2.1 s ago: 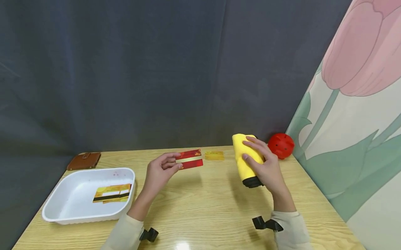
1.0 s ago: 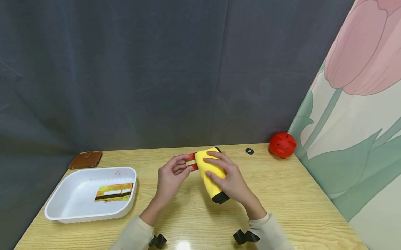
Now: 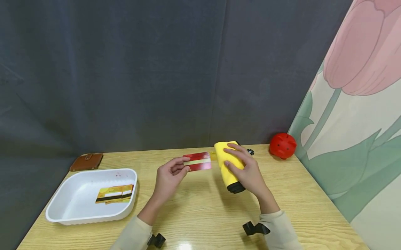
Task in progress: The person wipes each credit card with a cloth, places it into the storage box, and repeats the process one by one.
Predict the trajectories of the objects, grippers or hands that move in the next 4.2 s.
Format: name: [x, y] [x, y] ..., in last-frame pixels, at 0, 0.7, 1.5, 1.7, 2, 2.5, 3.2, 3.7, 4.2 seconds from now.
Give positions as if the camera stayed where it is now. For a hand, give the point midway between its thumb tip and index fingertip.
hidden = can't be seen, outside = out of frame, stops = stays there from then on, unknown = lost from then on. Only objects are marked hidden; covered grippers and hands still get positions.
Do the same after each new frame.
folded yellow cloth: [231, 167] [233, 166] [233, 166] [233, 166] [233, 167] [230, 167] [212, 175] [213, 175] [230, 166]
left hand: [194, 164] [190, 161] [187, 161] [186, 160] [185, 158] [188, 160] [195, 164] stops
right hand: [229, 157] [231, 156] [231, 156] [231, 156] [231, 156] [228, 157] [207, 168] [210, 167] [228, 157]

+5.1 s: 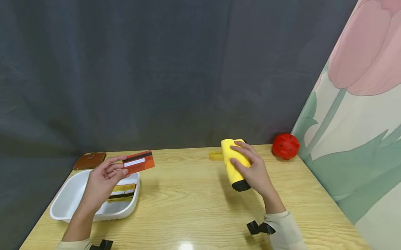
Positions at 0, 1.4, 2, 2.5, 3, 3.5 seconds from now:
red credit card: [138, 162] [121, 182] [124, 184] [124, 188] [119, 196] [119, 196]
folded yellow cloth: [236, 165] [237, 165] [236, 165] [235, 166] [238, 165] [247, 162]
left hand: [133, 164] [114, 179] [119, 180] [120, 184] [126, 177] [178, 156]
right hand: [235, 154] [236, 154] [235, 155] [234, 155] [238, 154] [246, 151]

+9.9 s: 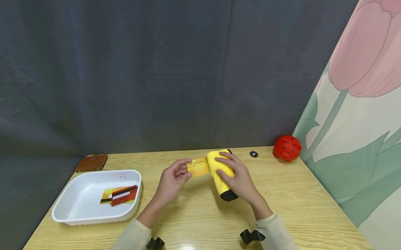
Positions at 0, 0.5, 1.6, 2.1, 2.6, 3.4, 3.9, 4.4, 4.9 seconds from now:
yellow credit card: [199, 167] [198, 166] [194, 168] [190, 165] [191, 163] [197, 167] [192, 170] [196, 171] [202, 169]
folded yellow cloth: [223, 174] [232, 170] [234, 169] [234, 170] [235, 169] [223, 175] [212, 182] [215, 179] [234, 170]
left hand: [196, 168] [195, 169] [189, 168] [185, 165] [186, 163] [194, 167] [198, 169] stops
right hand: [220, 166] [229, 161] [232, 160] [232, 160] [233, 159] [220, 166] [207, 175] [211, 172] [232, 160]

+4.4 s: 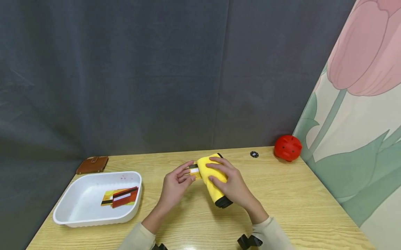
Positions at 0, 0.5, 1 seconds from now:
yellow credit card: [196, 172] [202, 170] [179, 163]
folded yellow cloth: [216, 180] [234, 170] [242, 166]
left hand: [199, 170] [198, 168] [174, 163]
right hand: [212, 173] [232, 160] [240, 156]

